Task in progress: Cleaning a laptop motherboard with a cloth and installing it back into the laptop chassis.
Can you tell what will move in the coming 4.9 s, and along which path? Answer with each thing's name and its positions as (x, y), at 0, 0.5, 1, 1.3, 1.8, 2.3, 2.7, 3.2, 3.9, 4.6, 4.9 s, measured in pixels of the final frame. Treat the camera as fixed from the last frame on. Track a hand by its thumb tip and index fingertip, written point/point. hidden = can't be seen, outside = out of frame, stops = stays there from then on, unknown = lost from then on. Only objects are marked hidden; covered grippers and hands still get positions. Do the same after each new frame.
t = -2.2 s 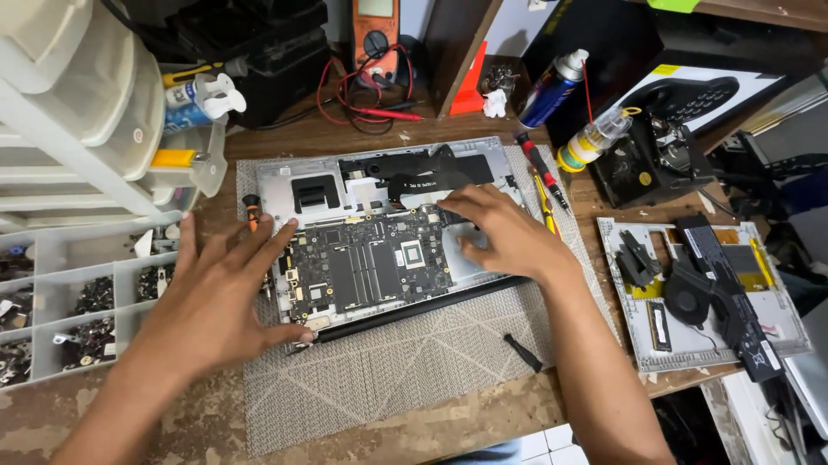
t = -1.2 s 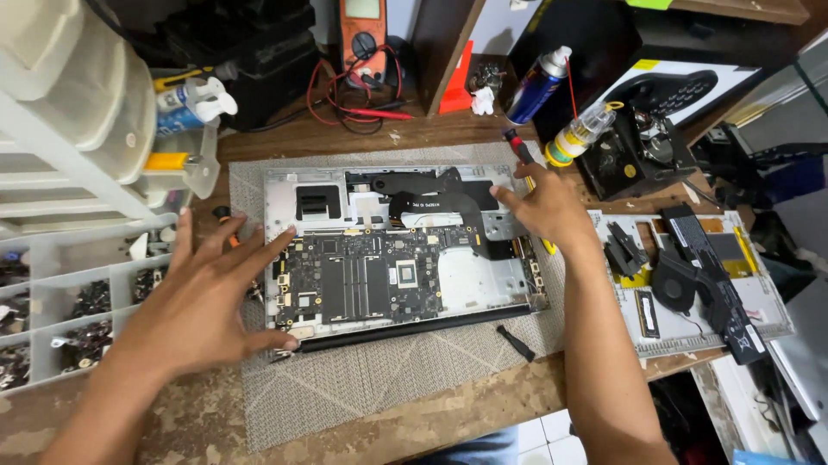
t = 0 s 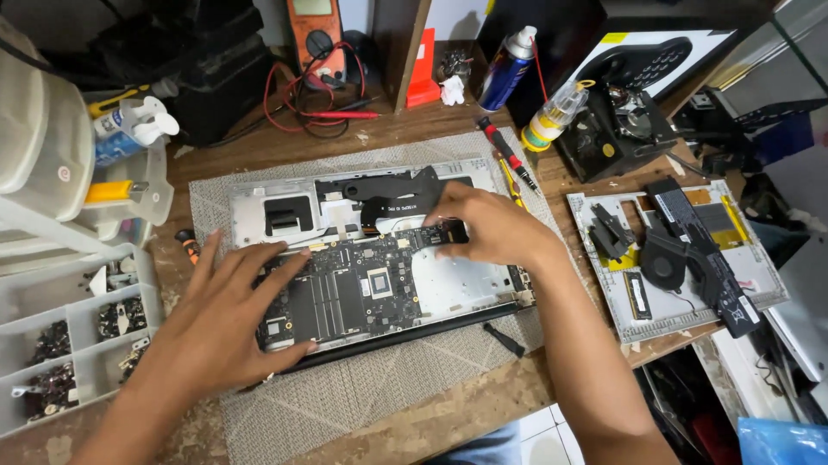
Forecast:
thin antenna wire: hidden hidden hidden hidden hidden hidden hidden (410, 225) (426, 226) (432, 213) (447, 202)
left hand: (315, 351)/(310, 250) (304, 360)/(284, 246) (267, 346)/(247, 266) (268, 337)/(253, 268) (289, 333)/(295, 288) (294, 339)/(302, 295) (302, 338)/(302, 301) (358, 311)/(354, 267) (445, 314)/(426, 251) (455, 326)/(430, 251) (457, 324)/(431, 248)
right hand: (439, 260)/(426, 228) (434, 251)/(421, 229) (433, 250)/(417, 229) (430, 253)/(420, 232) (423, 251)/(417, 228) (406, 270)/(397, 234) (404, 270)/(400, 240) (435, 215)/(425, 201) (442, 227)/(455, 226) (449, 215)/(447, 211) (454, 202)/(454, 206)

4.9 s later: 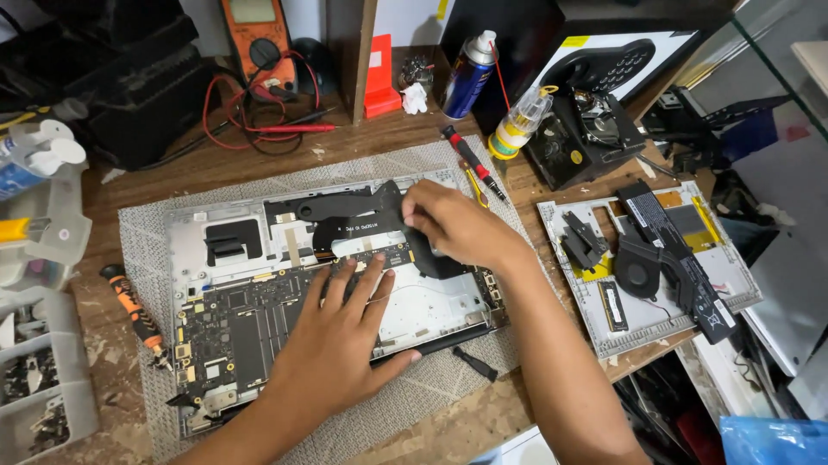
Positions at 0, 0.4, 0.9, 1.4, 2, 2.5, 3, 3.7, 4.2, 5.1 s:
black plastic scraper: (347, 205) (347, 205) (347, 205) (347, 205) (347, 205) (347, 205) (344, 203) (397, 169) (432, 161) (195, 297)
thin antenna wire: (405, 222) (406, 194) (409, 192) (432, 304) stops
left hand: (420, 355)/(389, 273) (419, 354)/(389, 274) (420, 354)/(390, 274) (420, 355)/(390, 275) (420, 354)/(390, 275) (421, 354)/(390, 275) (420, 354)/(390, 276) (420, 352)/(391, 275) (418, 353)/(392, 276) (135, 330)/(142, 345)
right hand: (413, 221)/(413, 225) (410, 197)/(412, 198) (410, 196)/(408, 192) (397, 233)/(389, 232) (406, 209)/(410, 215) (418, 187)/(445, 207) (373, 213)/(356, 185) (420, 176)/(420, 172) (440, 164)/(449, 160) (249, 328)/(216, 325)

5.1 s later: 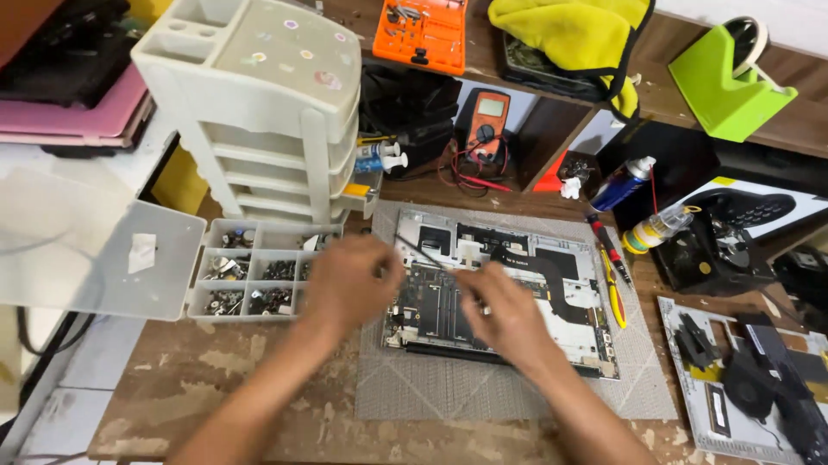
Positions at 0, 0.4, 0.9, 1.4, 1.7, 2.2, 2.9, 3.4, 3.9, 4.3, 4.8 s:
black plastic scraper: (433, 260) (347, 278) (355, 243) (371, 255) (431, 223) (436, 194) (428, 200) stops
small black brush: (583, 397) (583, 397) (583, 397) (583, 397) (583, 397) (583, 397) (583, 397) (583, 397) (583, 397) (582, 409) (625, 305)
left hand: (402, 264)/(395, 276) (311, 222)/(309, 235) (332, 227)/(331, 227) (368, 256)/(367, 243) (366, 255)/(369, 240) (380, 268)/(386, 261) (409, 294)/(406, 258) (398, 306)/(400, 281) (430, 297)/(431, 285) (501, 304)/(509, 268) (502, 291)/(510, 267)
right hand: (459, 289)/(448, 277) (376, 300)/(366, 309) (377, 271)/(387, 255) (368, 257)/(364, 245) (428, 224)/(451, 188) (455, 195)/(469, 179) (544, 250)/(541, 237) (543, 260)/(537, 236) (578, 352)/(586, 345) (590, 422)/(590, 410) (629, 321)/(629, 308)

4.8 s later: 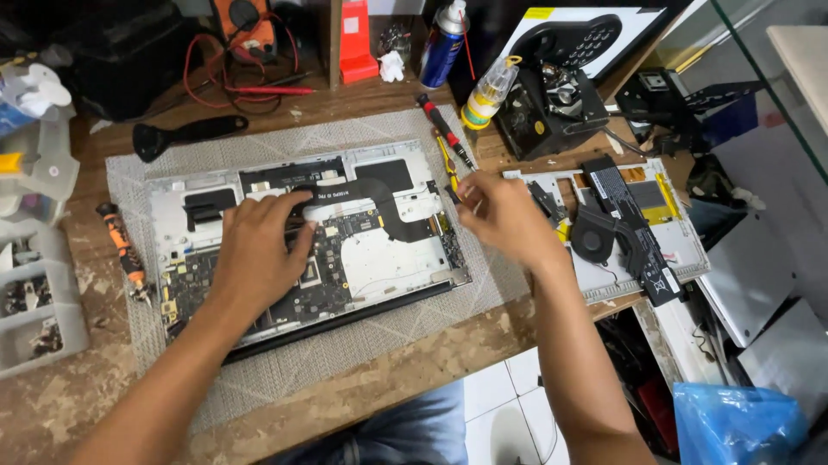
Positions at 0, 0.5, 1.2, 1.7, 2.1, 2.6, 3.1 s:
black flat ribbon cable: (365, 189) (354, 185) (323, 190) (314, 193) (313, 193) (301, 195) (304, 192)
left hand: (307, 228)/(308, 196) (287, 221)/(293, 189) (279, 210)/(278, 183) (272, 215)/(276, 185) (275, 221)/(280, 189) (276, 218)/(281, 192) (273, 218)/(274, 180)
right hand: (461, 215)/(460, 200) (385, 187)/(374, 180) (332, 220)/(326, 216) (321, 207)/(316, 211) (319, 210)/(315, 213) (304, 214)/(284, 204) (290, 205)/(269, 184)

